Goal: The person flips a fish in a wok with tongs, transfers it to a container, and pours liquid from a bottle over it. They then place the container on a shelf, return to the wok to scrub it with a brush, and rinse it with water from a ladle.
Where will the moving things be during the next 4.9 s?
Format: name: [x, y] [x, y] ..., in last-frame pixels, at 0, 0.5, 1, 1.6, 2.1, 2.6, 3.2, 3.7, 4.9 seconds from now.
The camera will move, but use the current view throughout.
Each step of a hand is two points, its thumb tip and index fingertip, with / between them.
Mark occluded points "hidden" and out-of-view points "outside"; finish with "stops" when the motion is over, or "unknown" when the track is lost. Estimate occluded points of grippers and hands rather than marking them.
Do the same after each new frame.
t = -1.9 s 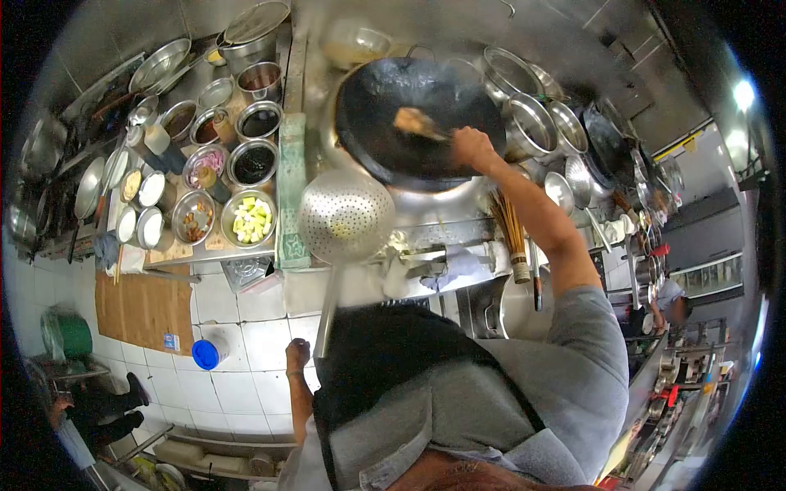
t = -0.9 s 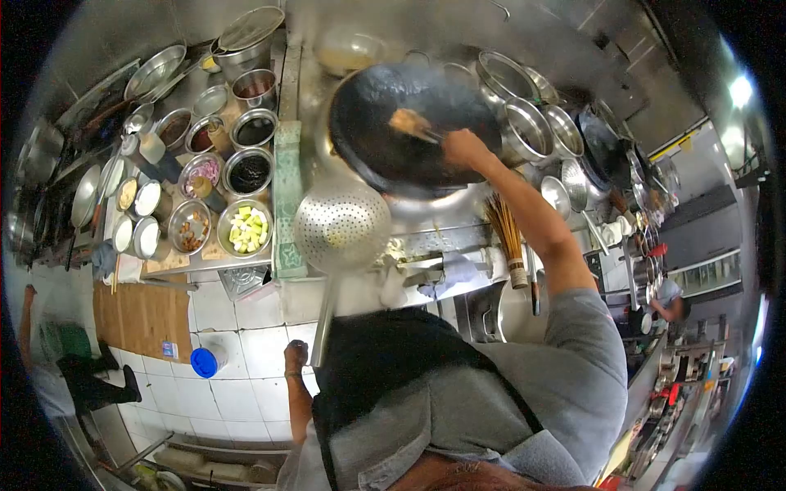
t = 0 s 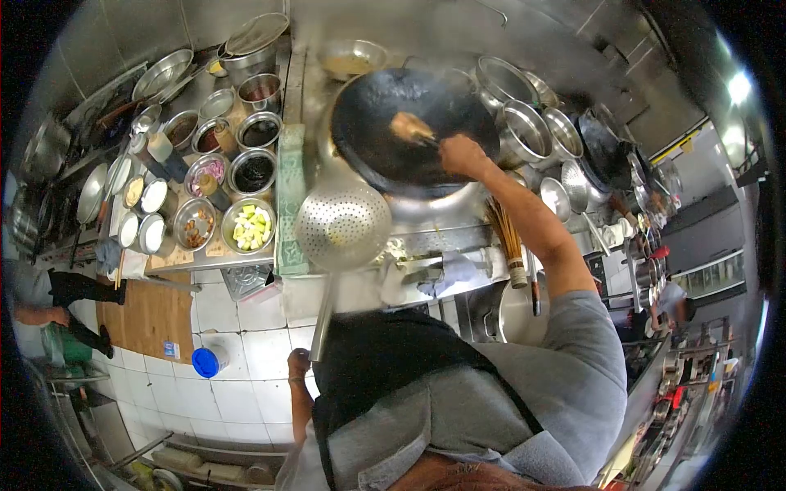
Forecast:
metal tongs: [431, 144] [431, 141] [439, 143] [436, 148] [436, 149] [429, 145] [434, 127] [448, 140] [428, 130]
right hand: [442, 154]/[451, 154] [444, 155]/[449, 155] [452, 151]/[460, 150] [454, 160]/[458, 158] [451, 154]/[458, 153] [440, 156]/[450, 154] [438, 137]/[449, 137] [455, 142]/[466, 152] [439, 144]/[443, 142]

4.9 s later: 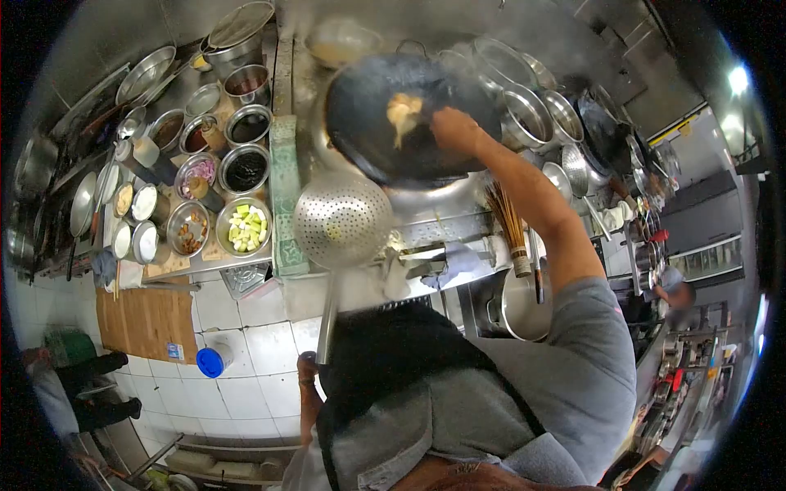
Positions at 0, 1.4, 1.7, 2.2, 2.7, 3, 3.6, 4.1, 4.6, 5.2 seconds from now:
metal tongs: [427, 118] [423, 113] [423, 113] [414, 113] [422, 123] [437, 124] [556, 198] [580, 259] [582, 264] [576, 244]
left hand: [317, 357]/[314, 353] [321, 356]/[317, 350] [320, 356]/[316, 351] [317, 359]/[315, 357] [316, 355]/[317, 352] [328, 349]/[331, 351] [453, 305]/[449, 313] [472, 274]/[473, 277] [479, 275]/[479, 276] [493, 201]/[499, 179]
right hand: [439, 132]/[443, 130] [427, 117]/[433, 110] [429, 120]/[433, 113] [424, 126]/[423, 119] [430, 132]/[436, 128] [444, 133]/[453, 133] [556, 221]/[552, 216] [577, 276]/[574, 272] [581, 281]/[575, 279] [580, 268]/[576, 261]

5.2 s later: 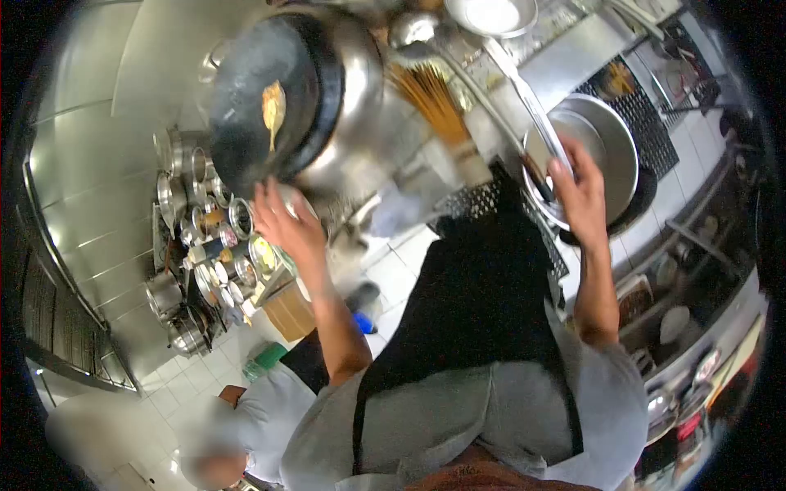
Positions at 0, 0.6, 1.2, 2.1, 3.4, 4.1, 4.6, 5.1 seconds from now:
metal tongs: [532, 110] [405, 142] [297, 116] [274, 110] [252, 105] [255, 118] [262, 120] [255, 133]
golden butterflied fish: [273, 109] [273, 109] [273, 109] [273, 109] [264, 118] [263, 118] [262, 117] [257, 124]
left hand: [294, 194]/[270, 180] [247, 181]/[246, 173] [275, 178]/[277, 178] [272, 185]/[274, 187] [275, 187]/[273, 186] [276, 195]/[260, 185] stops
right hand: [552, 162]/[552, 140] [424, 179]/[417, 149] [315, 123]/[326, 101] [280, 113]/[283, 104] [262, 109]/[271, 98] [261, 122]/[272, 107] [269, 125]/[277, 112] [265, 139]/[275, 125]

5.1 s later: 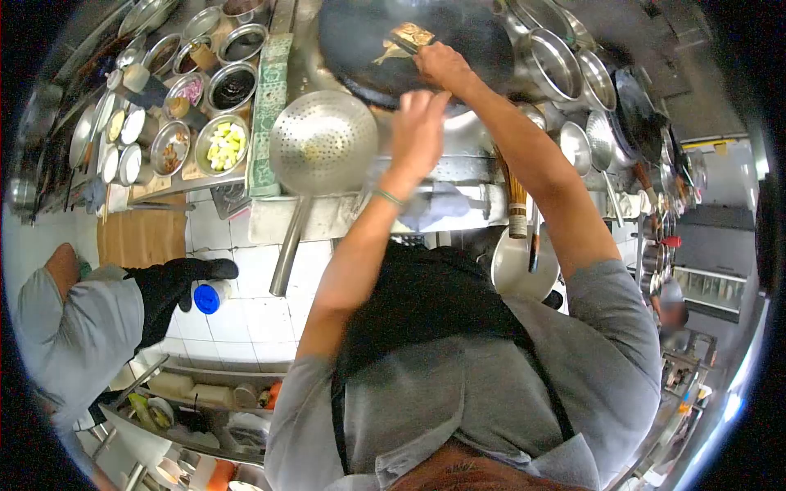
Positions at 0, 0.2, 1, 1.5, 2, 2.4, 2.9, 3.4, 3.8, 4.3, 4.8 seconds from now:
metal tongs: [409, 47] [418, 38] [432, 60] [435, 56] [434, 56] [432, 45] [431, 39] [457, 43] [439, 55] [461, 23] [486, 52]
golden butterflied fish: [404, 42] [403, 43] [409, 42] [409, 42] [407, 40] [399, 33] [398, 32] [411, 37] [417, 37] [400, 22] [446, 55]
left hand: [442, 119]/[448, 94] [440, 121]/[446, 93] [441, 125]/[447, 90] [440, 122]/[448, 88] [440, 125]/[441, 88] [429, 133]/[439, 94] [432, 135]/[436, 95] [395, 175]/[392, 145] [375, 204]/[366, 174] [373, 203]/[367, 175] [366, 197]/[360, 170]
right hand: [416, 61]/[428, 63] [431, 46]/[436, 49] [439, 69]/[447, 69] [445, 62]/[453, 64] [443, 66]/[452, 69] [448, 53]/[456, 56] [441, 51]/[453, 56] [473, 64]/[481, 55] [457, 71]/[457, 65] [482, 42]/[480, 42] [495, 55]/[508, 59]

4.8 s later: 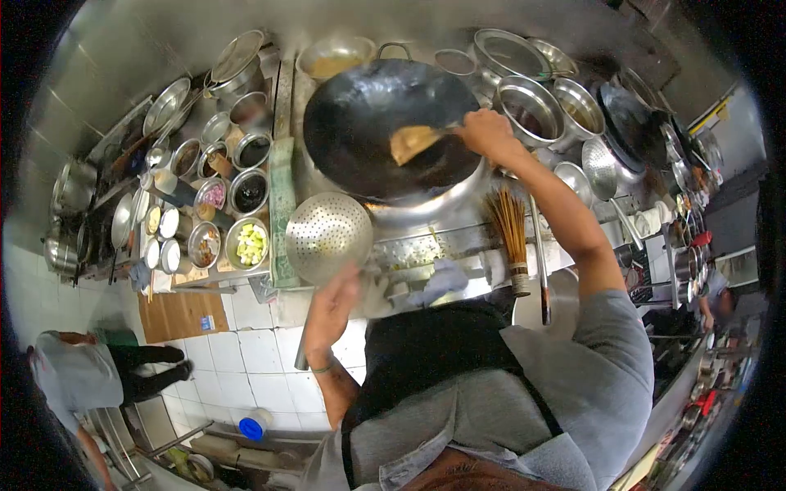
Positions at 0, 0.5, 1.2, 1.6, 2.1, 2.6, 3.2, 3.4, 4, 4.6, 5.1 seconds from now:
metal tongs: [448, 129] [452, 129] [415, 131] [411, 126] [400, 135] [397, 135] [392, 121] [400, 123] [398, 114] [389, 117] [400, 125]
golden butterflied fish: [414, 142] [382, 137] stops
left hand: [355, 289]/[350, 266] [346, 293]/[340, 273] [357, 294]/[353, 272] [348, 290]/[344, 272] [341, 289]/[336, 270] [349, 305]/[349, 293] [366, 349]/[363, 338] [365, 348]/[362, 337] [370, 334]/[366, 325] stops
right hand: [456, 130]/[472, 128] [466, 134]/[482, 126] [425, 134]/[439, 133] [417, 133]/[431, 128] [409, 143]/[424, 140] [406, 135]/[418, 130] [399, 128]/[407, 118] [408, 120]/[426, 115] [407, 114]/[418, 105] [403, 118]/[402, 110] [408, 128]/[422, 120]

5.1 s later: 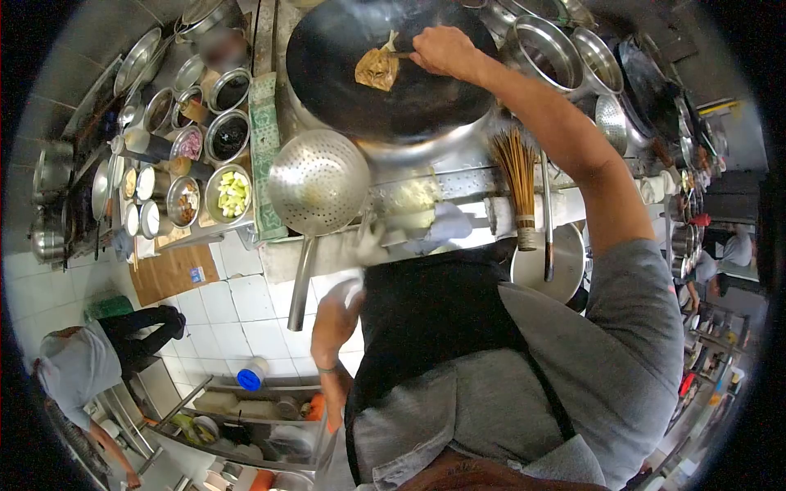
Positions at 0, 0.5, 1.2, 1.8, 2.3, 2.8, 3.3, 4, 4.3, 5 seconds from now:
metal tongs: [403, 55] [454, 72] [374, 90] [398, 75] [400, 75] [410, 75] [408, 74] [417, 54] [408, 55] [380, 62]
golden butterflied fish: [377, 68] [377, 68] [377, 68] [384, 65] [384, 67] [393, 67] [398, 67] [407, 70] [398, 71] [406, 70]
left hand: [363, 294]/[357, 280] [402, 221]/[414, 211] [364, 100]/[350, 96] [398, 76]/[386, 71] [394, 83]/[383, 82] [400, 83]/[390, 86] [396, 84]/[387, 86] [409, 63]/[393, 56] [400, 62]/[387, 55] [373, 71]/[358, 67]
right hand: [412, 58]/[428, 51] [489, 88]/[501, 82] [564, 205]/[566, 186] [570, 219]/[569, 207] [570, 219]/[570, 207] [558, 215]/[558, 203] [559, 216]/[557, 204] [563, 213]/[561, 203] [565, 214]/[565, 204] [548, 210]/[547, 201]

